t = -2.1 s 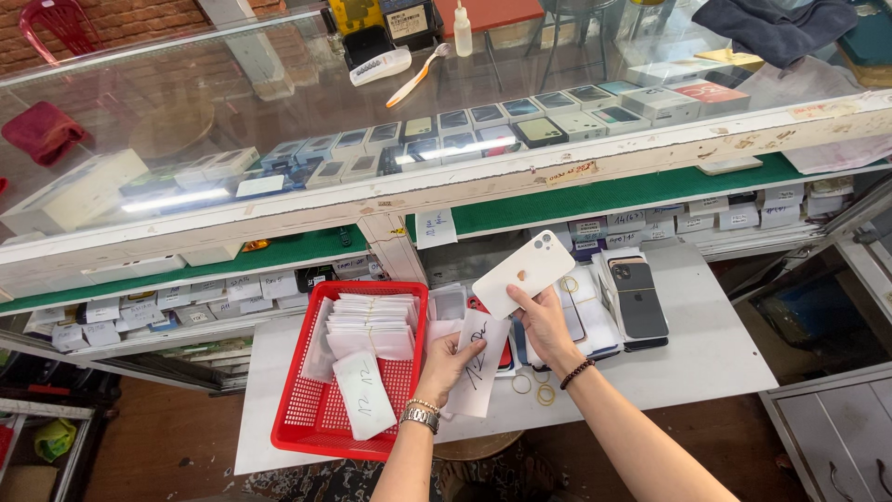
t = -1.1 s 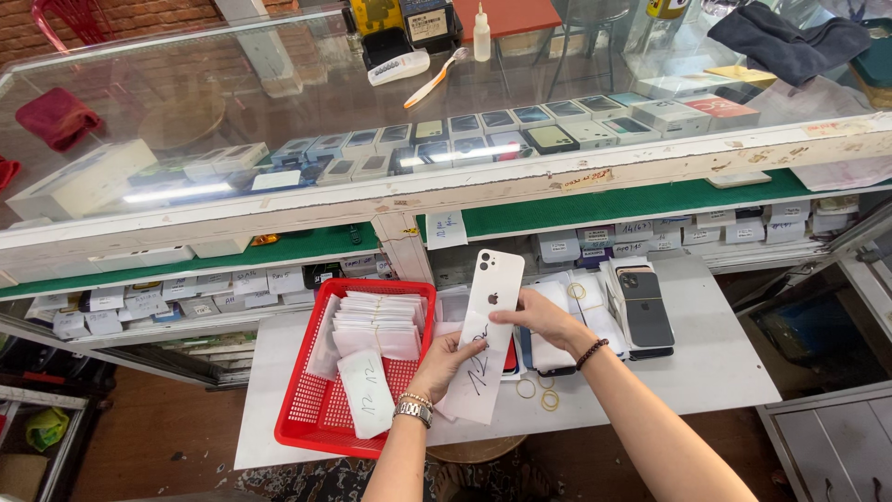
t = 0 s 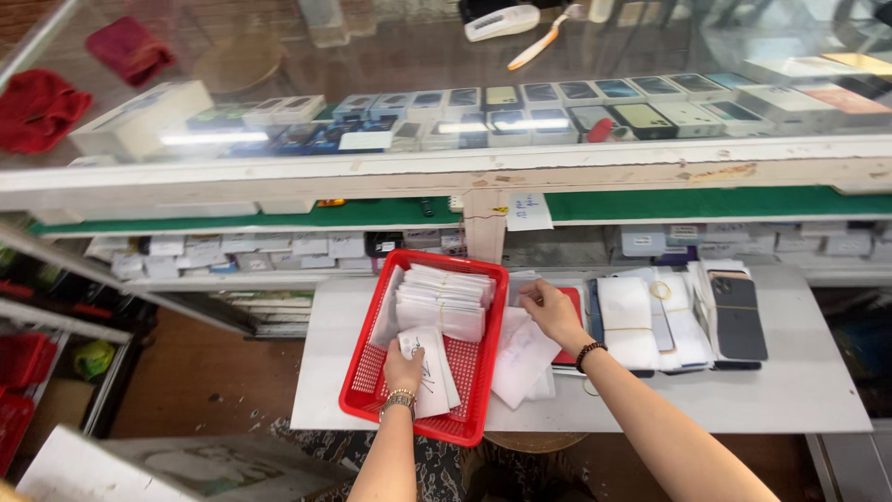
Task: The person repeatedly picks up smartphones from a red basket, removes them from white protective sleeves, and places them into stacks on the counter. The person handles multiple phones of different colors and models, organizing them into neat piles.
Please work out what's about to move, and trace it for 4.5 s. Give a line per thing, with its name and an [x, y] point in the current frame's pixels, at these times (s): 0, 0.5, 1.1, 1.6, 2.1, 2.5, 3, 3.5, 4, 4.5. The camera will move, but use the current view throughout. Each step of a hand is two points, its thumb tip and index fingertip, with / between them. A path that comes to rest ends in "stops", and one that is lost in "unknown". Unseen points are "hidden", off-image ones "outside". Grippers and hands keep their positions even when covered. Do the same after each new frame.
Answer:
red phone back panel: [566, 321] [566, 321] [566, 321] [566, 321] [573, 313] [612, 294] [647, 270] [607, 301] [639, 267] [634, 267]
translucent sleeve with blue handwriting: [521, 358] [521, 358] [535, 324] [480, 332] [485, 330] [543, 337] [580, 352] [555, 288] [570, 359] [571, 352]
left hand: [425, 344]/[404, 334] [508, 305]/[507, 295] [547, 301]/[538, 283] [479, 278]/[483, 298] [485, 271]/[491, 298] [548, 302]/[552, 295] [613, 330]/[605, 333] [554, 289]/[560, 274] [611, 329]/[607, 332] [616, 328]/[613, 332]
right hand: [522, 299]/[523, 291] [551, 319]/[556, 311] [569, 293]/[566, 289] [562, 338]/[594, 296] [580, 318]/[594, 307] [632, 301]/[626, 294] [674, 285]/[667, 272] [646, 314]/[629, 298] [669, 287]/[665, 265] [661, 288]/[662, 269]

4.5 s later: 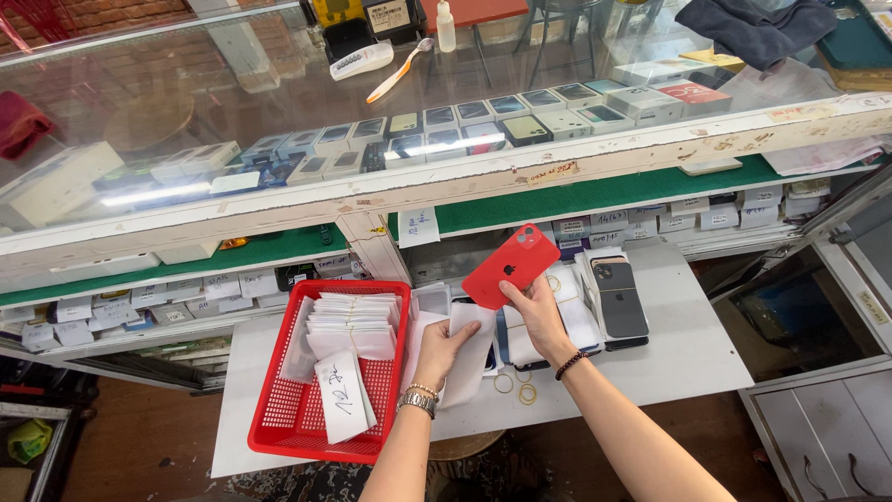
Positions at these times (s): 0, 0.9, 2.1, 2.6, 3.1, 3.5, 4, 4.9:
red phone back panel: [510, 266] [433, 357] [341, 393] stops
black phone back panel: [463, 331] [463, 331] [463, 331] [463, 331] [463, 331] [463, 331] [463, 331] [499, 279]
translucent sleeve with blue handwriting: [467, 354] [433, 354] [341, 393] stops
translucent white sleeve: hidden hidden [418, 356] [436, 318] [453, 307] [450, 354] [445, 386] [475, 348]
left hand: [477, 325]/[480, 330] [429, 315]/[435, 322] [352, 331]/[346, 317] [386, 333]/[391, 330] [426, 327]/[428, 319] [436, 334]/[438, 337] [437, 343]/[442, 347] [481, 338]/[456, 351]
right hand: [504, 283]/[508, 265] [443, 318]/[434, 306] [420, 338]/[449, 327] [443, 317]/[451, 328] [480, 308]/[482, 306] [475, 338]/[477, 332] [459, 338]/[485, 296] [496, 292]/[494, 284]

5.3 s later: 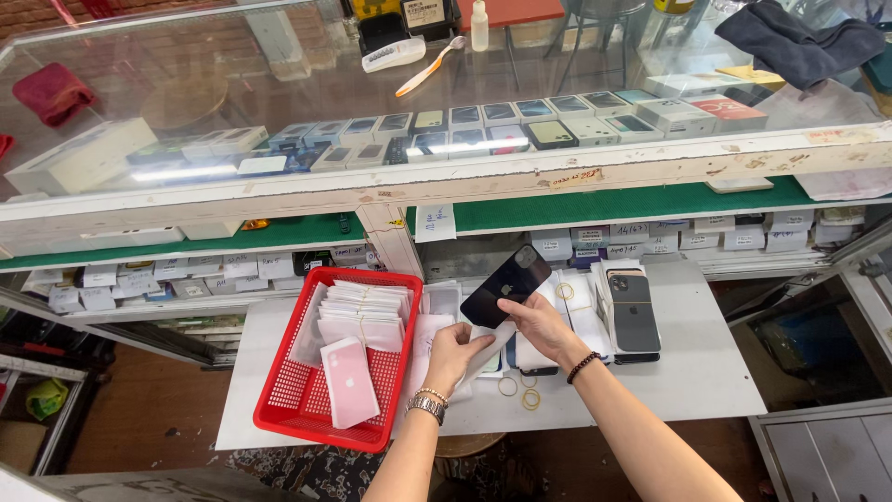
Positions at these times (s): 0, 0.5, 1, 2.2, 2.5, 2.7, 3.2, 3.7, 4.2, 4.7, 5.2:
black phone back panel: [506, 286] [484, 269] [452, 290] [351, 380] stops
mint green phone back panel: [489, 358] [489, 358] [489, 358] [489, 358] [489, 358] [489, 358] [489, 358] [489, 358] [478, 325] [512, 281] [507, 283]
translucent white sleeve: [482, 354] [439, 329] [431, 344] [352, 380] stops
white sleeve with two lines of handwriting: hidden [439, 361] [439, 361] [439, 361] [439, 361] [439, 361] [449, 341] [436, 357] [430, 356] [459, 372] [479, 368]
left hand: [492, 338]/[473, 350] [446, 303]/[447, 304] [435, 307]/[438, 309] [326, 354]/[295, 339] [380, 314]/[381, 310] [395, 314]/[398, 311] [424, 301]/[436, 303] [428, 317]/[427, 314] [423, 319]/[426, 322] [473, 340]/[469, 338] [490, 337]/[488, 338]
right hand: [502, 300]/[507, 299] [482, 285]/[477, 278] [463, 261]/[470, 241] [346, 339]/[348, 332] [413, 351]/[447, 336] [423, 352]/[448, 334] [464, 329]/[457, 324] [461, 344]/[493, 298] [473, 328]/[489, 306] [500, 293]/[499, 285] [499, 299]/[496, 290]

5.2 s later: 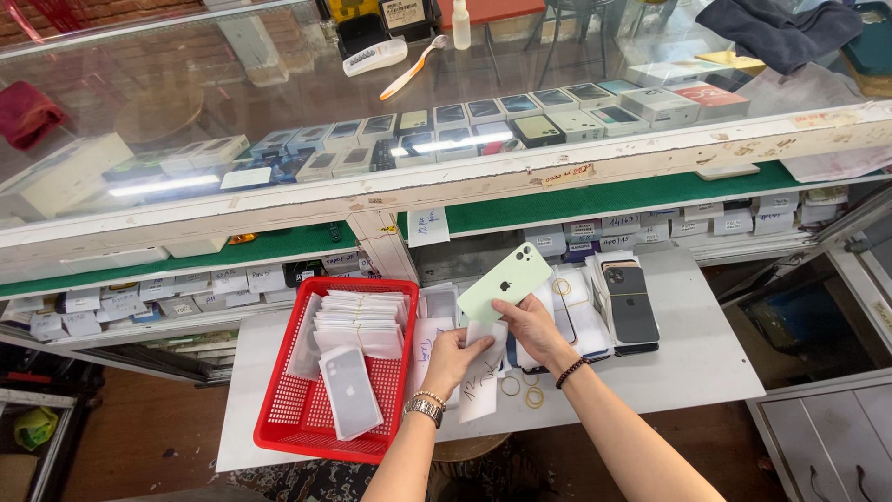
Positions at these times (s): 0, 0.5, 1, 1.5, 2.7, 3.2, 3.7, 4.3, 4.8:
mint green phone back panel: [505, 284] [505, 300] [453, 347] [380, 319] hidden [342, 390] stops
white sleeve with two lines of handwriting: [481, 371] [483, 376] [453, 344] [378, 318] [342, 391] stops
translucent sleeve with faint blue writing: [429, 346] [429, 346] [429, 346] [429, 346] [429, 346] [438, 333] [440, 315] [452, 369] [444, 364]
left hand: [491, 340]/[489, 341] [495, 336]/[498, 342] [444, 310]/[444, 304] [361, 316]/[355, 303] [342, 346]/[324, 333] [406, 313]/[436, 325] [397, 308]/[387, 298] [449, 333]/[449, 345] [444, 332]/[451, 334]
right hand: [498, 302]/[494, 292] [517, 272]/[516, 252] [458, 310]/[454, 284] [376, 317]/[382, 299] [425, 348]/[448, 307] [455, 332]/[457, 328] [472, 335]/[470, 329] [442, 323]/[440, 311] [464, 328]/[491, 290]

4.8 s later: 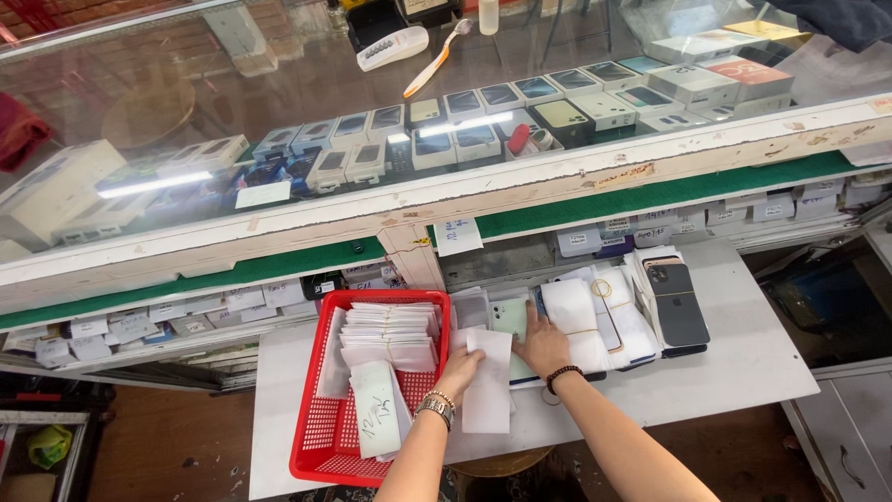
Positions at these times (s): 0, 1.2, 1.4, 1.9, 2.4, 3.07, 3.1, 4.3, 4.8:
mint green phone back panel: [513, 333] [557, 321] [554, 340] [573, 282] [555, 336] [573, 287] [573, 288] [522, 326] [452, 401]
translucent sleeve with faint blue writing: [486, 381] [501, 341] [498, 339] [508, 340] [498, 352] [527, 378] [526, 379] [512, 400] [451, 396]
left hand: [487, 348]/[492, 349] [499, 336]/[488, 324] [495, 332]/[484, 321] [502, 327]/[497, 322] [438, 336]/[502, 327] [547, 358]/[545, 357] [547, 358]/[545, 356] [525, 360]/[526, 364] [440, 352]/[447, 353]
right hand: [505, 342]/[532, 299] [572, 316]/[565, 308] [566, 337]/[559, 328] [592, 295]/[586, 279] [570, 334]/[557, 319] [588, 303]/[593, 272] [586, 305]/[592, 273] [541, 301]/[540, 269] [456, 360]/[448, 341]

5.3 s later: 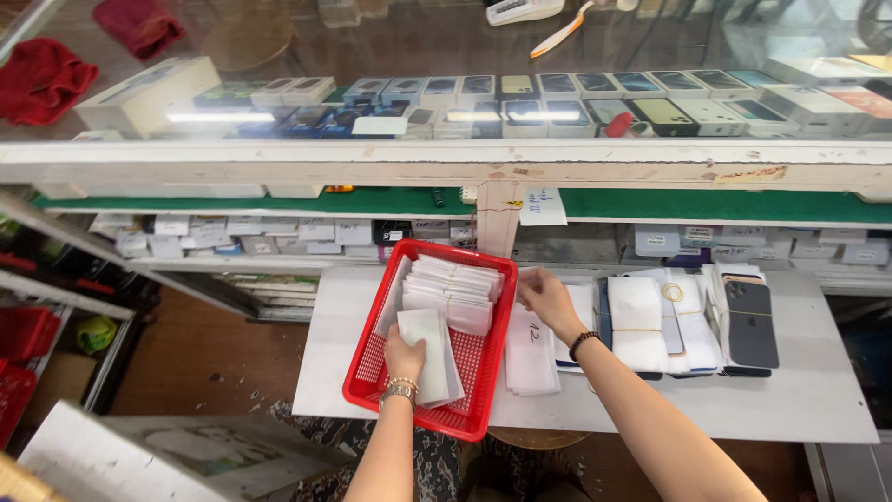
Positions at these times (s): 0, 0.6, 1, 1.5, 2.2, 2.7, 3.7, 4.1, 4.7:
white phone back panel: [569, 342] [569, 342] [569, 342] [569, 342] [569, 342] [583, 313] [625, 274] [620, 282] [538, 349]
white sleeve marked 12: [530, 347] [530, 347] [530, 347] [539, 304] [515, 314] [526, 335] [575, 353] [563, 350] [523, 340]
left hand: [426, 335]/[397, 319] [498, 292]/[498, 286] [525, 308]/[527, 305] [563, 329]/[560, 346] [530, 290]/[525, 291] [531, 301]/[529, 305] [612, 320]/[607, 324] [616, 319]/[615, 324] [550, 299]/[547, 302]
right hand: [519, 285]/[521, 281] [540, 327]/[559, 324] [543, 347]/[537, 297] [571, 306]/[598, 278] [574, 338]/[611, 300] [586, 318]/[603, 304] [640, 296]/[631, 278] [650, 296]/[637, 271] [566, 309]/[562, 291]

